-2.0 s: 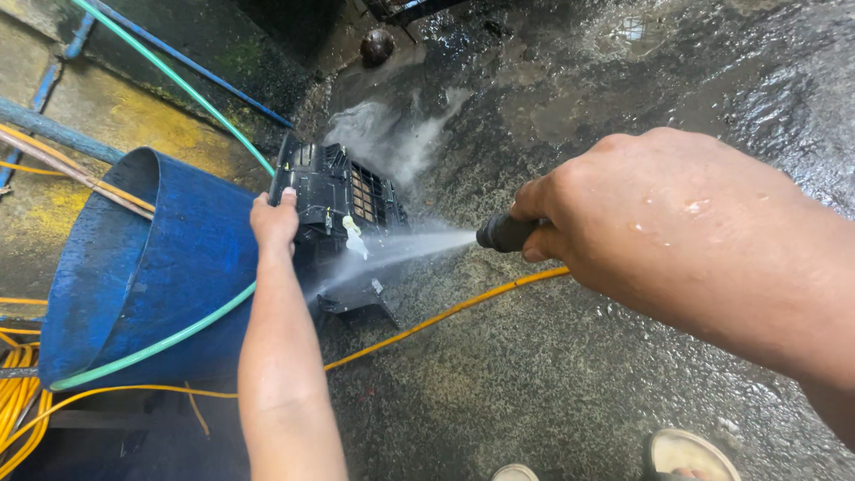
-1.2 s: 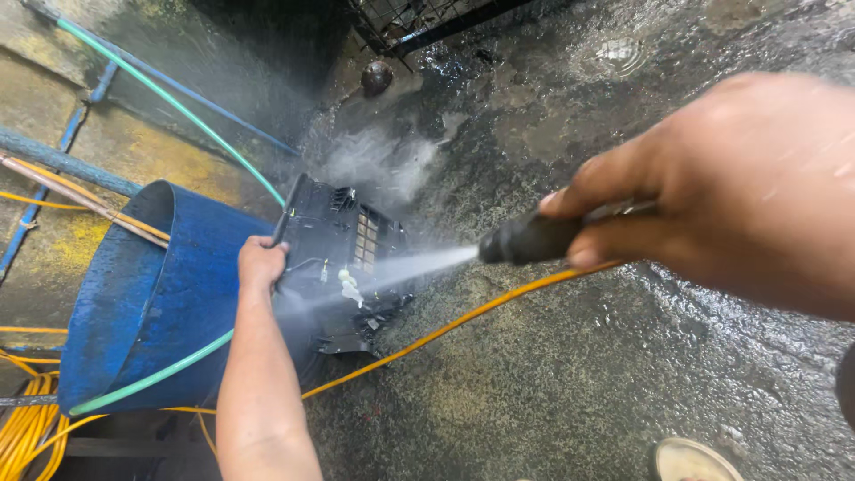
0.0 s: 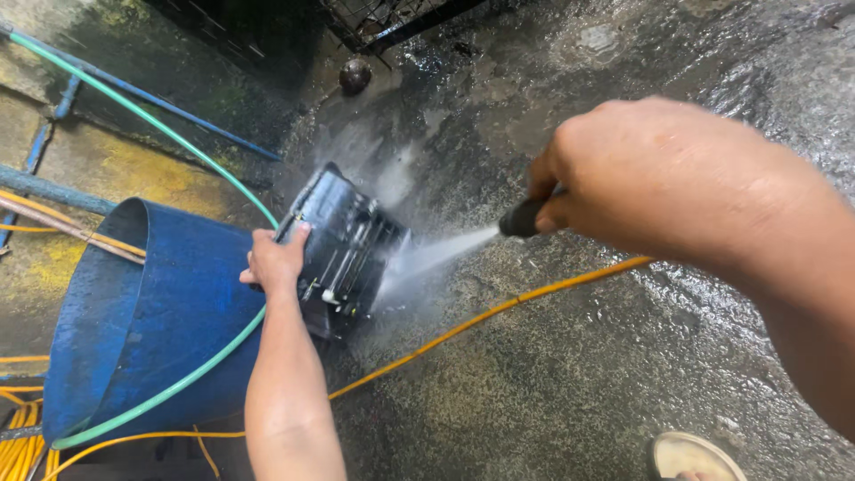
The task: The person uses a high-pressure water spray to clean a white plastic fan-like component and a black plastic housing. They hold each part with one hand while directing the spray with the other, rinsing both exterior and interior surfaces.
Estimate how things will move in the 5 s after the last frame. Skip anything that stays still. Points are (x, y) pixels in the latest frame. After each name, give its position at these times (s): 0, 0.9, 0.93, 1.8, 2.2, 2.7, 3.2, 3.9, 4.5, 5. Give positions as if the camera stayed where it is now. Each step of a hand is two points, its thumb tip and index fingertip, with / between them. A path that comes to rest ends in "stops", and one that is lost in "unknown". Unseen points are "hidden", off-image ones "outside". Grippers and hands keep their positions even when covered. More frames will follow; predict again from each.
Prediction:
black plastic blower housing: (339, 251) (362, 223) (361, 221) (353, 231) (353, 232) (356, 234) (374, 215) (372, 212) (376, 217) (377, 218)
black spray nozzle with yellow hose: (525, 219) (559, 200) (553, 201) (489, 231) (520, 195) (555, 154) (528, 216) (473, 206) (454, 187) (447, 159)
left hand: (308, 233)/(275, 237) (345, 207)/(308, 194) (344, 207)/(309, 194) (303, 236)/(276, 235) (303, 240)/(275, 235) (300, 243)/(275, 231) (324, 219)/(309, 188) (303, 203)/(310, 193) (316, 211)/(293, 202) (323, 214)/(295, 201)
right hand: (561, 211)/(556, 201) (598, 202)/(592, 183) (597, 203)/(590, 185) (499, 238)/(517, 228) (533, 197)/(537, 181) (575, 157)/(577, 139) (548, 214)/(546, 199) (492, 200)/(491, 187) (472, 189)/(477, 174) (465, 165)/(472, 152)

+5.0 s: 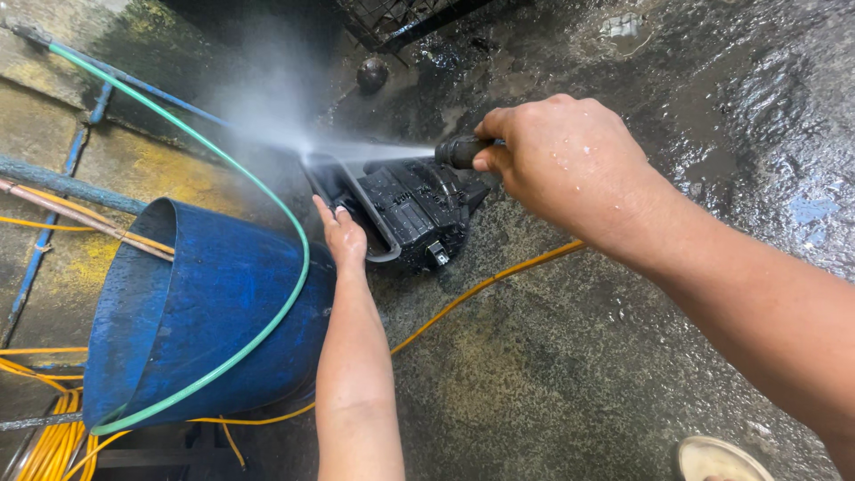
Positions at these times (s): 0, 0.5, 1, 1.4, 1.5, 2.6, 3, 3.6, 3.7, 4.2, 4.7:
black plastic blower housing: (393, 211) (389, 209) (388, 206) (380, 224) (380, 219) (391, 219) (388, 218) (382, 214) (380, 210) (339, 184) (334, 159)
black spray nozzle with yellow hose: (461, 152) (472, 177) (469, 224) (435, 212) (442, 234) (441, 185) (437, 247) (417, 254) hidden hidden hidden
left hand: (340, 208)/(312, 195) (339, 207)/(311, 194) (335, 210)/(313, 197) (317, 245)/(301, 229) (317, 245)/(302, 229) (328, 232)/(314, 215) (330, 231)/(315, 215) (333, 233)/(317, 217) (333, 238)/(319, 221) (327, 241)/(338, 220) (357, 225)/(350, 213)
right hand: (480, 158)/(487, 145) (485, 180)/(497, 172) (483, 225)/(487, 217) (448, 222)/(453, 211) (453, 239)/(456, 226) (454, 195)/(466, 188) (451, 256)/(456, 244) (447, 258)/(451, 260) (433, 264)/(435, 265) (293, 288)/(300, 282) (252, 289)/(256, 282)

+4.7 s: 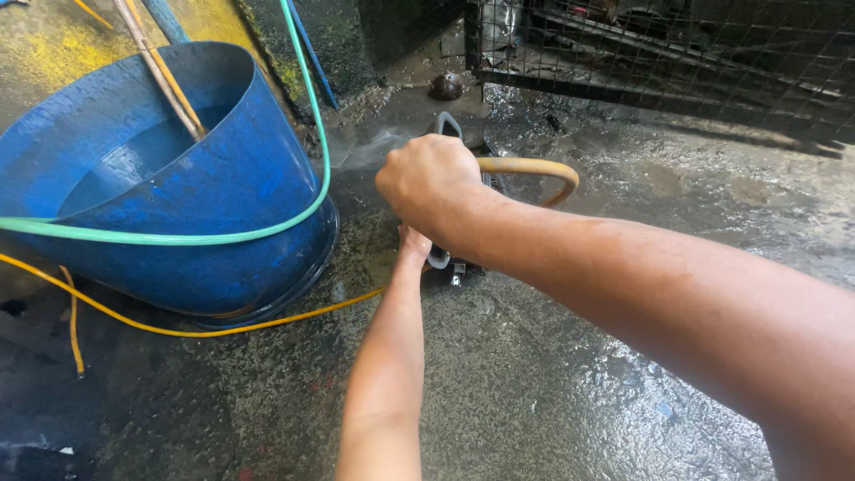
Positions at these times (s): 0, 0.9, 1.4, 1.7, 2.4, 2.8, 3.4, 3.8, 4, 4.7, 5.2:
black plastic blower housing: (452, 139) (458, 198) (464, 198) (434, 200) (386, 229) (390, 223) (386, 219) (378, 210) (374, 207) (369, 206) (382, 226)
black spray nozzle with yellow hose: hidden (620, 261) (760, 189) (736, 180) (659, 221) (599, 297) hidden hidden hidden (295, 268) (483, 226)
left hand: (435, 203)/(423, 190) (456, 240)/(446, 212) (453, 244)/(447, 214) (411, 240)/(398, 208) (390, 272)/(351, 254) (365, 249)/(370, 256) (349, 251)/(377, 263) (352, 247)/(390, 245) (350, 244)/(391, 240) (342, 262)/(382, 257) (354, 262)/(388, 265)
right hand: (415, 197)/(417, 194) (629, 274)/(650, 276) (798, 204)/(814, 197) (780, 197)/(799, 181) (693, 245)/(712, 227) (641, 328)/(644, 293) (422, 280)/(426, 289) (335, 290)/(343, 288) (340, 288)/(344, 282) (315, 274)/(324, 269) (505, 246)/(526, 228)

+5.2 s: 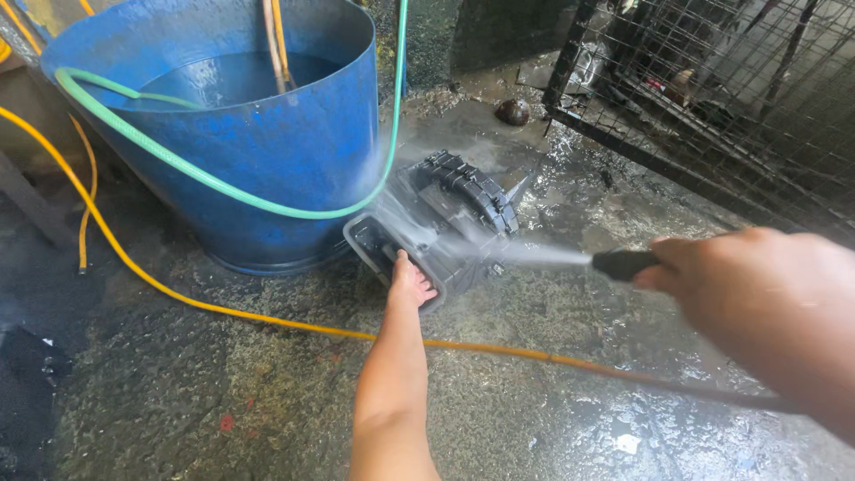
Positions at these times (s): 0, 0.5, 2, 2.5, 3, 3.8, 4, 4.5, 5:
black plastic blower housing: (438, 224) (440, 229) (444, 231) (445, 230) (454, 237) (496, 235) (493, 234) (488, 233) (487, 239)
black spray nozzle with yellow hose: (625, 265) (721, 258) (700, 386) (794, 375) (823, 463) (800, 408) (798, 384) (775, 376) (762, 365)
left hand: (401, 248)/(428, 263) (426, 251)/(435, 262) (424, 283)/(404, 266) (509, 260)/(498, 219) (533, 224)/(519, 192) (515, 288)/(537, 260) (500, 287)/(519, 250) (494, 288)/(516, 245) (483, 287)/(504, 236)
right hand: (652, 292)/(666, 281) (749, 275)/(768, 251) (729, 407)/(726, 391) (829, 408)/(837, 387) outside (849, 452)/(846, 427) (828, 414)/(837, 407) (809, 415)/(809, 401) (787, 397)/(788, 385)

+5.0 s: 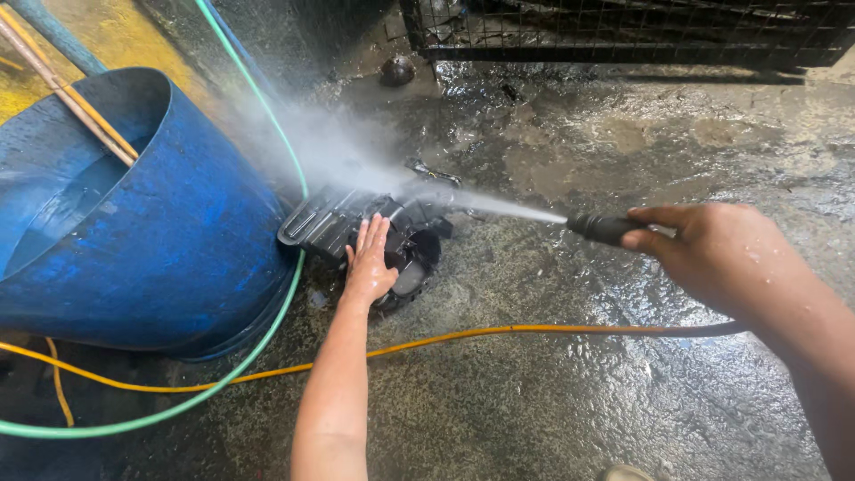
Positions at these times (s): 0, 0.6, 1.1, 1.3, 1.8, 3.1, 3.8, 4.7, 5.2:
black plastic blower housing: (371, 230) (373, 227) (375, 222) (375, 220) (373, 222) (381, 209) (413, 215) (415, 219) (425, 226)
black spray nozzle with yellow hose: (607, 230) (602, 248) (589, 265) (587, 271) (584, 282) (577, 258) (553, 265) (542, 278) (520, 271)
left hand: (394, 273)/(384, 218) (392, 272)/(383, 218) (391, 270)/(382, 217) (387, 271)/(378, 219) (366, 286)/(316, 279) (373, 232)/(324, 213) (426, 227)/(377, 191) (423, 228)/(376, 195) (417, 239)/(376, 203)
right hand: (630, 251)/(640, 234) (632, 262)/(641, 248) (618, 282)/(621, 263) (616, 289)/(616, 269) (608, 290)/(603, 262) (603, 281)/(610, 255) (570, 274)/(572, 251) (557, 290)/(551, 269) (552, 289)/(531, 268)

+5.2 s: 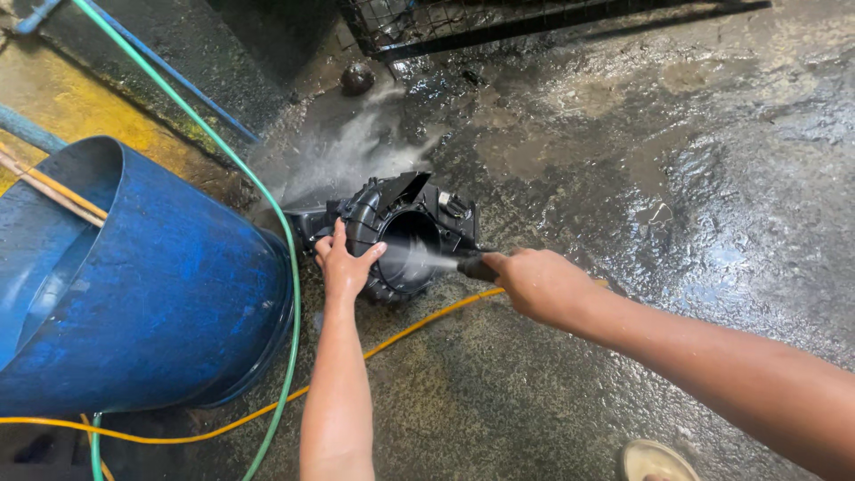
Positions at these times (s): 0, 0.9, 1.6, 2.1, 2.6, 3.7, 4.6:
black plastic blower housing: (390, 234) (395, 246) (402, 230) (393, 223) (381, 227) (369, 213) (348, 275)
black spray nozzle with yellow hose: (478, 267) (471, 269) (451, 263) (424, 255) (436, 251) (589, 217) (542, 255)
left hand: (384, 249)/(337, 221) (378, 267)/(337, 230) (394, 243)/(345, 217) (392, 244)/(341, 222) (402, 234)/(348, 215) (353, 188)/(337, 196) (296, 273)/(284, 276)
right hand: (512, 279)/(490, 261) (501, 283)/(482, 263) (470, 281)/(462, 261) (450, 270)/(440, 248) (468, 276)/(455, 244) (634, 245)/(635, 202) (576, 262)/(568, 241)

